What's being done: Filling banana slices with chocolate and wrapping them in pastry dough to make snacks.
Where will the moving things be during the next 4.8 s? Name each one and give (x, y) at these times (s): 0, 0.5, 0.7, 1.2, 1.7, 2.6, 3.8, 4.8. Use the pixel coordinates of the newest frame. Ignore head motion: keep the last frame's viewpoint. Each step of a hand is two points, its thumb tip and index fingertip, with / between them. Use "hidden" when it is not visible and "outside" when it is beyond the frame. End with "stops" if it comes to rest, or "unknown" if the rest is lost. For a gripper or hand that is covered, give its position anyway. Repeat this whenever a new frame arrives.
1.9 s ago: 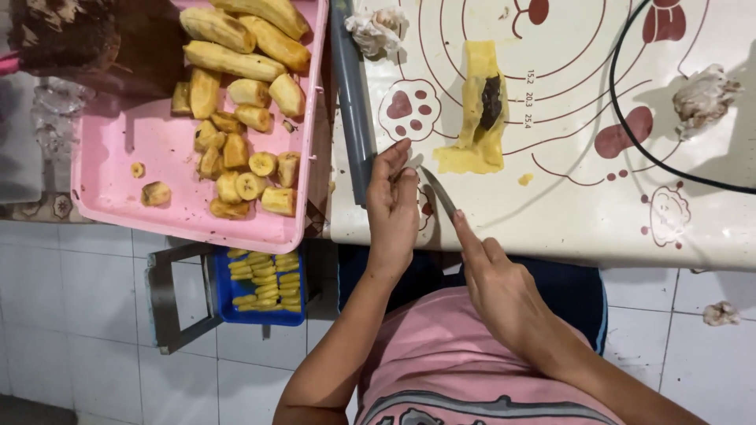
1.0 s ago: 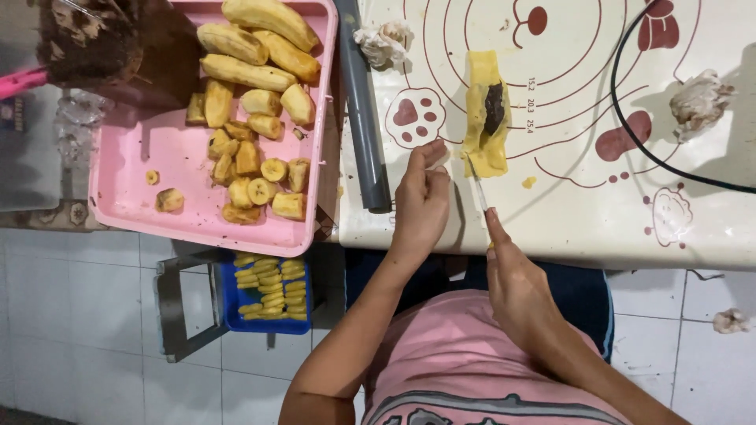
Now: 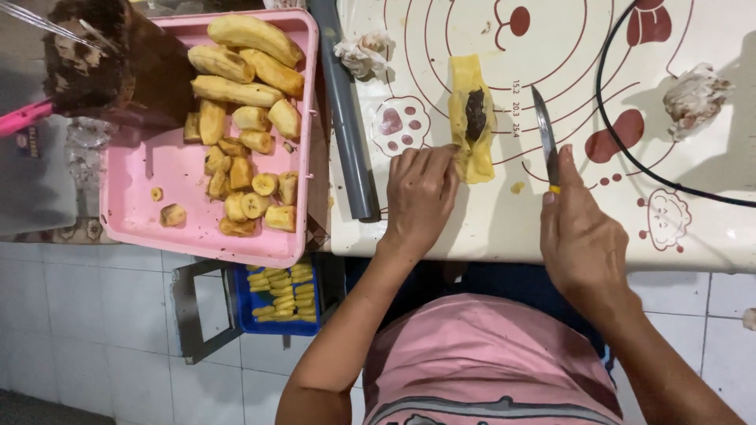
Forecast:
knife with yellow handle: (552, 168) (562, 138) (566, 137) (268, 42) stops
grey rolling pin: (346, 113) (346, 113) (346, 113) (346, 113) (346, 113) (381, 157) (535, 71) (318, 41)
crumpled white tissue: (365, 56) (365, 56) (365, 56) (365, 56) (365, 56) (365, 56) (371, 153) (354, 158)
left hand: (449, 165)/(454, 148) (454, 168)/(449, 154) (458, 167)/(456, 156) (454, 176)/(458, 153) (438, 182)/(437, 161) (423, 205)/(393, 184) (378, 171)/(384, 153) (362, 172)/(356, 153)
right hand: (551, 203)/(570, 150) (565, 167)/(579, 117) (542, 165)/(541, 122) (506, 165)/(473, 156) (505, 182)/(479, 173) (481, 183)/(461, 166) (550, 135)/(590, 92) (280, 25)/outside

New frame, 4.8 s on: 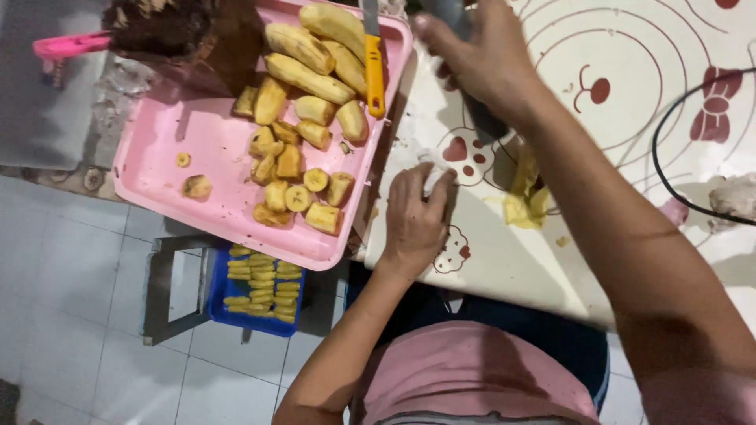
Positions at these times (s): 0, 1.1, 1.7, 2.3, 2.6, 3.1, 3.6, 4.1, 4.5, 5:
grey rolling pin: (461, 53) (597, 128) (598, 101) (612, 93) (622, 108) (614, 101) (608, 83) (635, 72) (619, 94) (621, 64)
crumpled white tissue: (433, 174) hidden hidden (414, 201) stops
left hand: (446, 191)/(449, 172) (518, 114)/(505, 102) (528, 90)/(519, 36) (545, 58)/(533, 19) (548, 76)/(534, 38) (531, 69)/(538, 29) (530, 33)/outside (554, 25)/(539, 16) (536, 59)/(535, 22) (543, 0)/outside
right hand: (429, 26)/outside (575, 147)/(576, 113) (587, 106)/(587, 62) (602, 118)/(605, 79) (602, 132)/(608, 88) (598, 112)/(602, 70) (607, 70)/(617, 57) (599, 108)/(609, 72) (585, 123)/(603, 71) (580, 92)/(588, 45)

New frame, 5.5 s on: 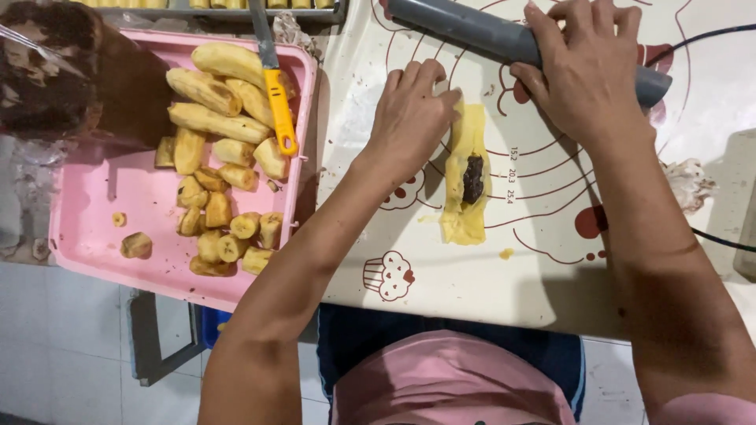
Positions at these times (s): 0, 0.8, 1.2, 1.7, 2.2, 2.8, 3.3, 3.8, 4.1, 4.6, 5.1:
grey rolling pin: (526, 46) (512, 59) stops
yellow pastry dough with chocolate banana filling: (467, 176) (461, 179) (463, 180) (475, 170) (473, 170) (469, 171) (467, 175) (465, 177) (467, 176) (464, 193) (461, 194)
left hand: (449, 111)/(451, 92) (453, 135)/(449, 117) (465, 135)/(458, 138) (510, 207)/(451, 164) (495, 186)/(453, 164) (491, 187)/(453, 167) (485, 192)/(458, 165) (486, 196)/(459, 165) (486, 199)/(459, 165) (458, 208)/(446, 168) (460, 189)/(447, 170)
right hand: (512, 60)/(530, 8) (463, 117)/(472, 113) (475, 153)/(466, 124) (482, 139)/(476, 140) (484, 144)/(477, 137) (481, 163)/(479, 152) (488, 192)/(461, 159) (501, 218)/(469, 164) (495, 227)/(464, 170) (493, 203)/(472, 170) (469, 199)/(473, 148)

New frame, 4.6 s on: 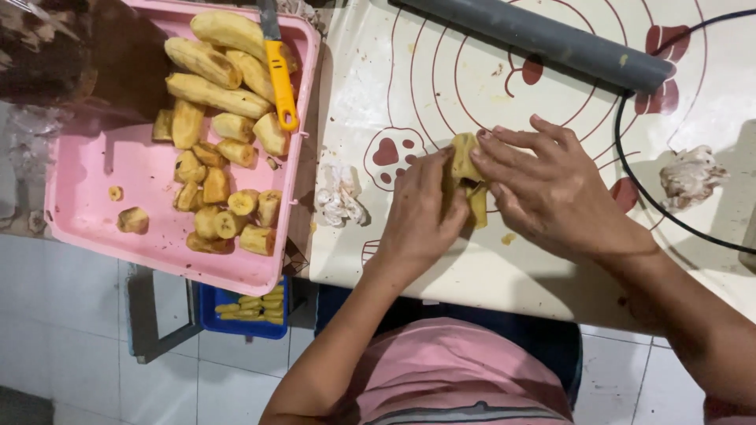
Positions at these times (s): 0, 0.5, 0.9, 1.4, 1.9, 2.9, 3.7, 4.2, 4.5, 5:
grey rolling pin: (529, 31) (529, 31) (529, 31) (529, 31) (529, 31) (522, 87) (530, 195) (524, 219) (519, 234) (516, 195)
yellow pastry dough with chocolate banana filling: (469, 175) (465, 176) (466, 180) (470, 177) (473, 175) (481, 163) stops
left hand: (463, 190)/(451, 149) (466, 171)/(452, 151) (458, 176)/(445, 155) (449, 204)/(451, 186) (461, 171)/(477, 143) (474, 194)/(486, 163) (455, 168)/(430, 111) (457, 217)/(441, 163) (439, 225)/(442, 190) (447, 211)/(435, 156)
right hand: (500, 185)/(478, 151) (475, 182)/(480, 128) (490, 174)/(490, 125) (504, 208)/(486, 191) (507, 167)/(496, 149) (535, 133)/(550, 90) (539, 206)/(537, 155) (557, 256)/(540, 209) (545, 249)/(535, 212) (545, 211)/(533, 168)

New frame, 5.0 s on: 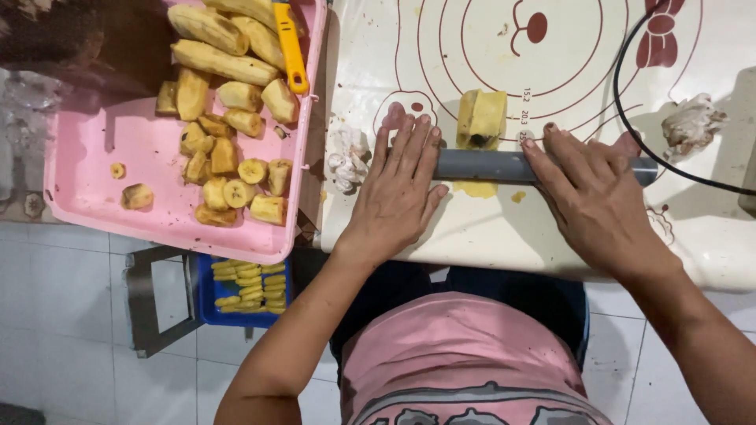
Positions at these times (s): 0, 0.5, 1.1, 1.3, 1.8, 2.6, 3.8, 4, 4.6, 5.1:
grey rolling pin: (516, 166) (508, 211) (593, 35) (586, 31) (564, 54) stops
yellow pastry dough with chocolate banana filling: (481, 136) (481, 136) (481, 136) (481, 136) (472, 146) (469, 148) (472, 146) (476, 149) (479, 147) (482, 143)
left hand: (446, 189)/(434, 133) (414, 213)/(427, 181) (432, 190)/(444, 174) (439, 192)/(447, 179) (444, 191)/(451, 189) (460, 195)/(454, 190) (471, 170)/(463, 164) (477, 197)/(464, 152) (463, 150)/(473, 134) (470, 163)/(472, 133)
right hand: (542, 188)/(530, 144) (539, 232)/(504, 209) (581, 77)/(581, 18) (578, 72)/(580, 25) (512, 209)/(483, 192) (477, 208)/(480, 185) (478, 170)/(478, 155) (476, 178)/(481, 160) (474, 174)/(482, 157) (482, 165)/(480, 144)

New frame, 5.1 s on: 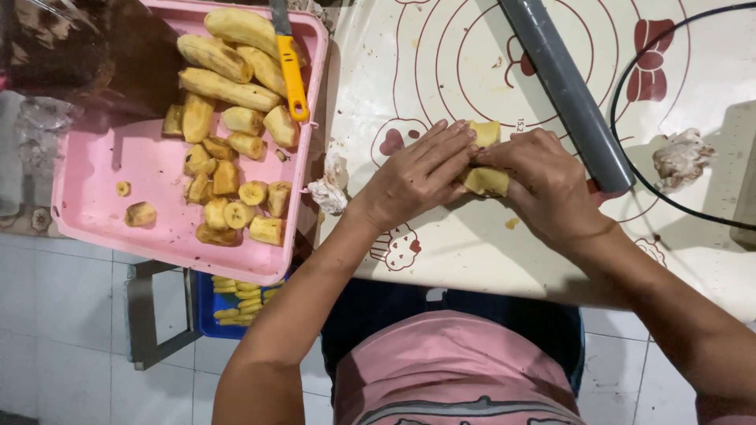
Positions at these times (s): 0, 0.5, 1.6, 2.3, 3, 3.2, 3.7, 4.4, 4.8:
yellow pastry dough with chocolate banana filling: (484, 158) (487, 148) (481, 147) (473, 156) (469, 158) (469, 158) (477, 164) (482, 161) (474, 218)
left hand: (473, 177)/(475, 148) (467, 165)/(470, 156) (473, 170)/(470, 146) (472, 159)/(460, 151) (458, 143)/(453, 132) (456, 143)/(453, 132) (469, 194)/(464, 152) (475, 192)/(469, 140) (480, 243)/(486, 205)
right hand: (484, 180)/(482, 159) (506, 174)/(489, 158) (500, 164)/(486, 143) (480, 157)/(480, 137) (475, 143)/(479, 133) (485, 137)/(480, 128) (470, 198)/(482, 124) (490, 172)/(476, 152) (490, 203)/(516, 136)

